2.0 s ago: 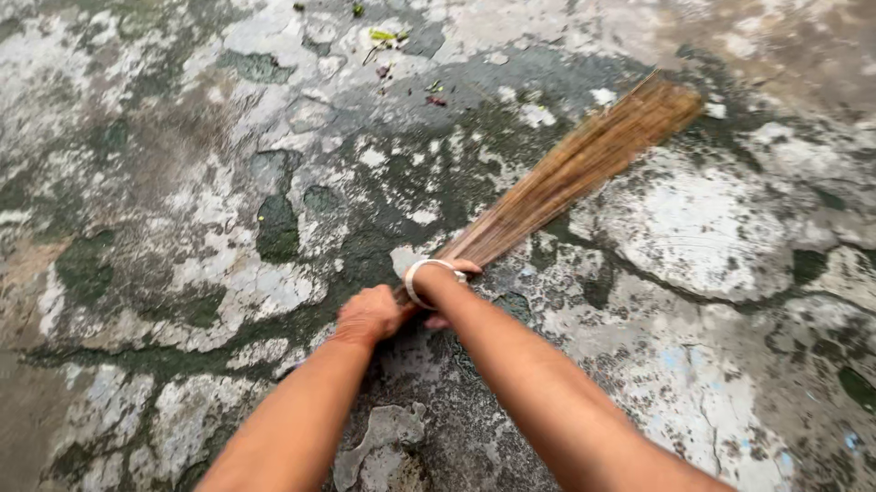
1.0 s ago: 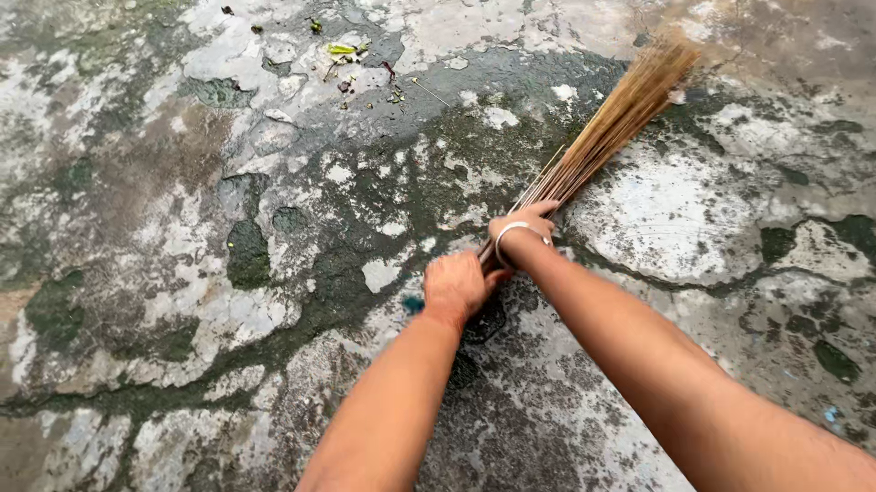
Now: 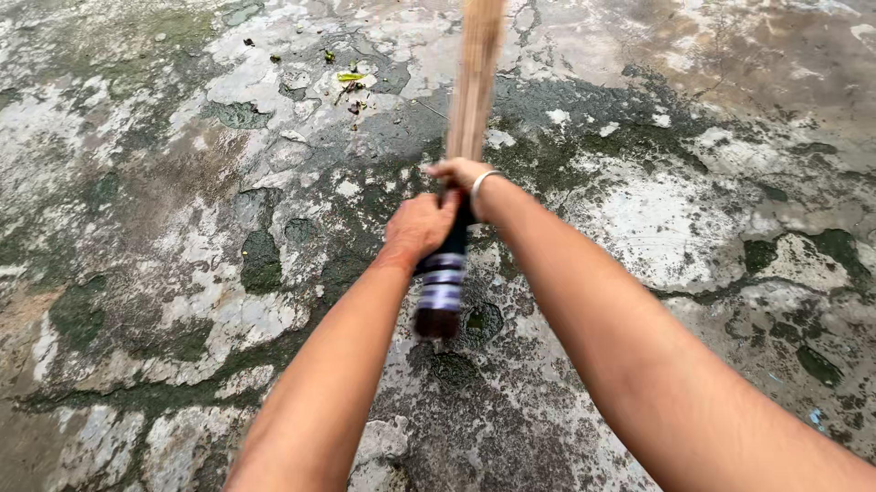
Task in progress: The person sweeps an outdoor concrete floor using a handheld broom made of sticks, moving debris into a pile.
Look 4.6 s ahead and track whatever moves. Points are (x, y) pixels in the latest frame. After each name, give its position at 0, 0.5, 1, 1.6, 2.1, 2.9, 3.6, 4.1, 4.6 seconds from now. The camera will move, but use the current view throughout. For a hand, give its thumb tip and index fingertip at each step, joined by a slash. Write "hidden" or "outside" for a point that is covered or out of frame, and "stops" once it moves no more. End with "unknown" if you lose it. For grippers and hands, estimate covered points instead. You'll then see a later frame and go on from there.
stick broom: (465, 144) (604, 187) (406, 199) (409, 302) (470, 171) (210, 435) (414, 186) (483, 196) (430, 251)
left hand: (453, 187)/(438, 214) (348, 275)/(347, 272) (329, 285)/(322, 276) (423, 215)/(420, 215) (359, 261)/(359, 252) (286, 264)/(285, 237) (298, 252)/(294, 227) (356, 228)/(354, 199) (333, 224)/(328, 200)
right hand: (434, 164)/(448, 189) (555, 226)/(594, 231) (407, 263)/(434, 233) (517, 276)/(481, 257) (512, 206)/(512, 181) (305, 387)/(318, 350) (437, 213)/(464, 198) (505, 208)/(526, 194) (481, 247)/(496, 228)

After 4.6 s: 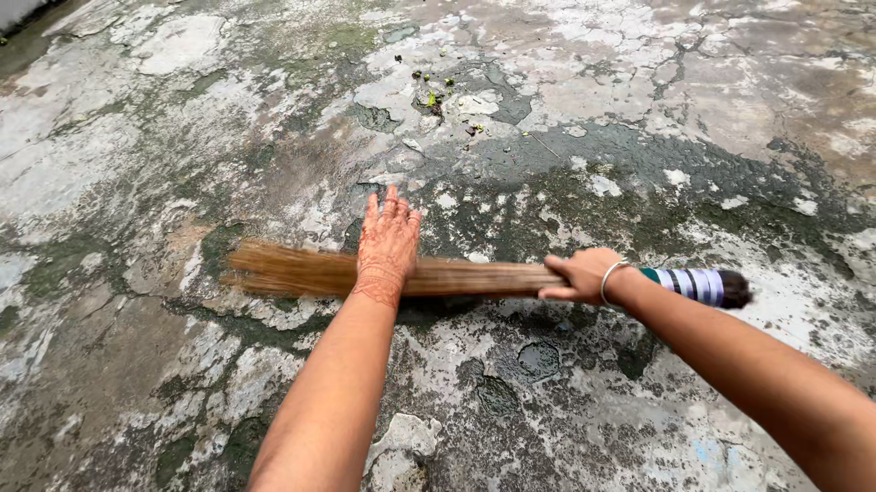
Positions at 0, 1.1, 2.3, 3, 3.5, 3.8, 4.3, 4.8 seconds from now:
stick broom: (493, 279) (605, 193) (414, 182) (443, 235) (353, 175) (414, 140) (427, 206) (395, 182)
left hand: (410, 231)/(412, 209) (520, 239)/(492, 246) (403, 217)/(375, 219) (369, 292)/(355, 277) (324, 228)/(297, 227) (393, 214)/(384, 205) (331, 279)/(332, 280) (342, 234)/(352, 224)
right hand: (544, 288)/(565, 274) (549, 190)/(549, 229) (518, 238)/(533, 227) (378, 250)/(432, 256) (309, 203)/(376, 188) (388, 181)/(431, 156) (408, 244)/(441, 224) (437, 226)/(431, 187)

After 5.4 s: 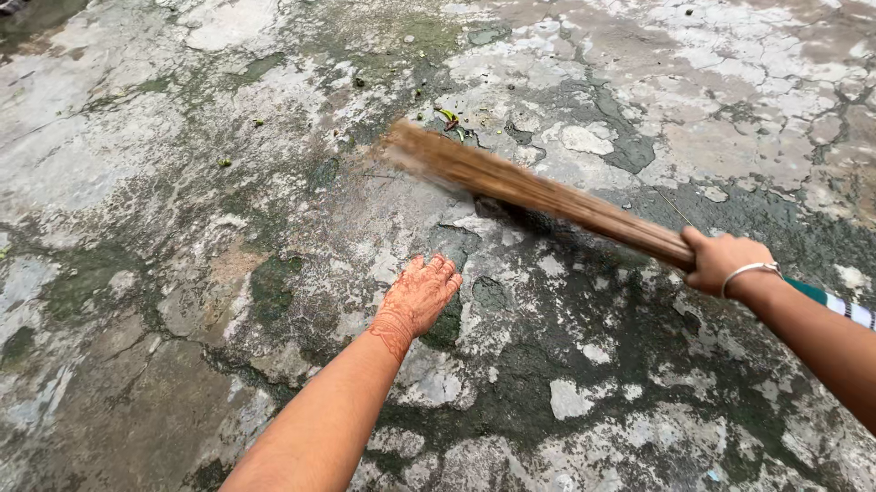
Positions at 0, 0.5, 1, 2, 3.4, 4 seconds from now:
stick broom: (630, 230) (348, 294) (401, 247) (271, 325) (214, 434) (524, 195)
left hand: (440, 296)/(458, 274) (471, 275)/(481, 252) (393, 292)/(404, 264) (363, 334)/(356, 298) (356, 274)/(360, 256) (356, 281)/(361, 263)
right hand: (685, 275)/(684, 253) (434, 332)/(438, 311) (446, 288)/(471, 267) (411, 333)/(419, 284) (321, 372)/(328, 348) (534, 231)/(571, 242)

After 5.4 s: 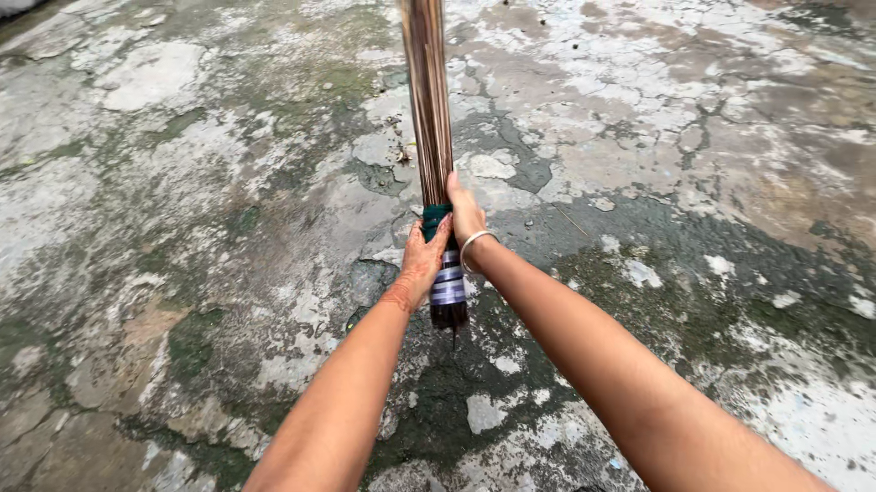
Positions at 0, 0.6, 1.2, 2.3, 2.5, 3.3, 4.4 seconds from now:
stick broom: (434, 157) (565, 319) (315, 229) (341, 238) (328, 224) (215, 349) (267, 216)
left hand: (449, 222)/(441, 224) (455, 388)/(446, 338) (307, 282)/(274, 271) (339, 302)/(330, 311) (343, 281)/(340, 291) (192, 285)/(202, 279) (270, 269)/(260, 270)
right hand: (456, 174)/(451, 196) (478, 311)/(544, 305) (327, 244)/(378, 224) (322, 284)/(345, 284) (312, 267)/(334, 267) (311, 339)/(292, 307) (310, 265)/(339, 236)

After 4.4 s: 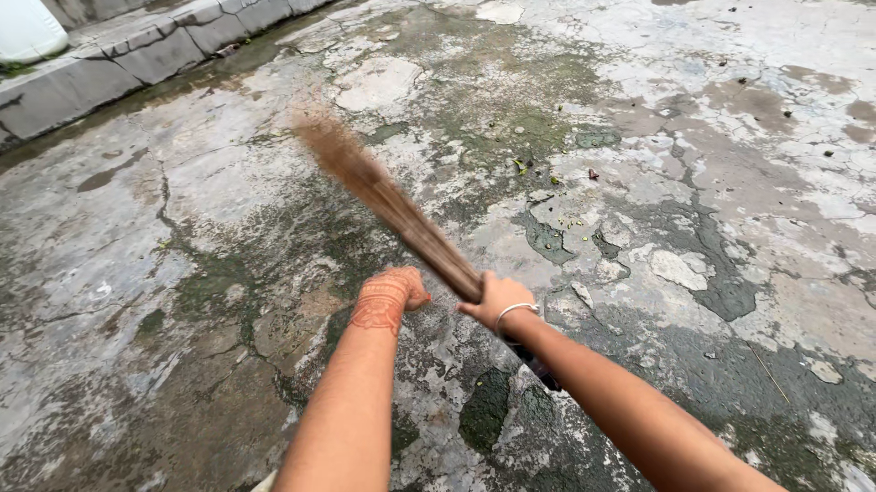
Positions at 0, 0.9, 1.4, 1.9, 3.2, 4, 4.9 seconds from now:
stick broom: (435, 253) (512, 233) (494, 328) (570, 236) (553, 354) (460, 301) (612, 334)
left hand: (423, 301)/(412, 296) (404, 304)/(407, 306) (472, 318)/(474, 319) (504, 251)/(492, 249) (459, 348)/(465, 323) (373, 322)/(372, 309) (509, 313)/(510, 305)
right hand: (459, 311)/(491, 289) (505, 269)/(540, 266) (557, 363)/(562, 325) (559, 272)/(587, 283) (523, 321)/(583, 364) (427, 285)/(485, 309) (526, 290)/(585, 334)

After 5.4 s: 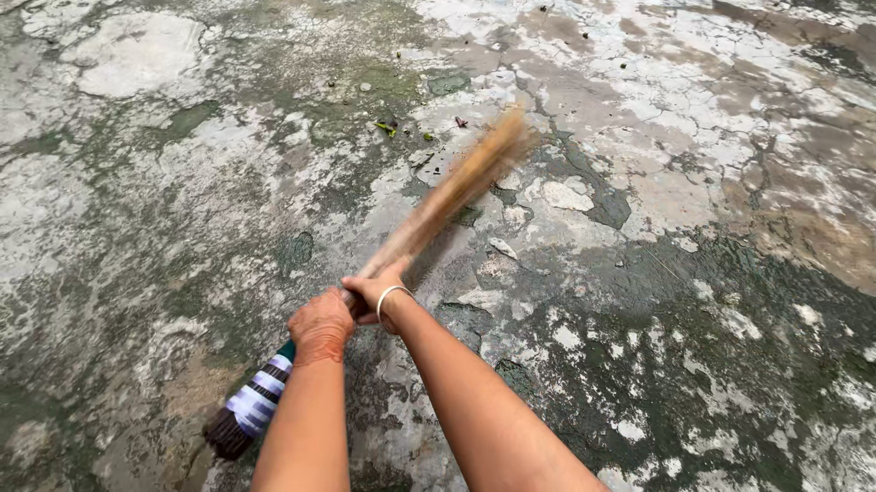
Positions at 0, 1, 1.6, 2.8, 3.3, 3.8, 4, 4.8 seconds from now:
stick broom: (379, 273) (426, 231) (586, 289) (533, 158) (582, 278) (535, 182) (445, 180) (505, 207)
left hand: (352, 320)/(336, 301) (417, 300)/(394, 280) (522, 319)/(495, 289) (466, 223)/(453, 225) (482, 243)/(473, 245) (446, 246)/(435, 248) (448, 246)/(437, 248) (439, 243)/(426, 245)
right hand: (350, 280)/(415, 261) (400, 257)/(440, 227) (562, 182)/(613, 195) (531, 214)/(542, 218) (637, 305)/(659, 292) (556, 234)/(581, 240) (494, 240)/(513, 229) (513, 234)/(534, 217)

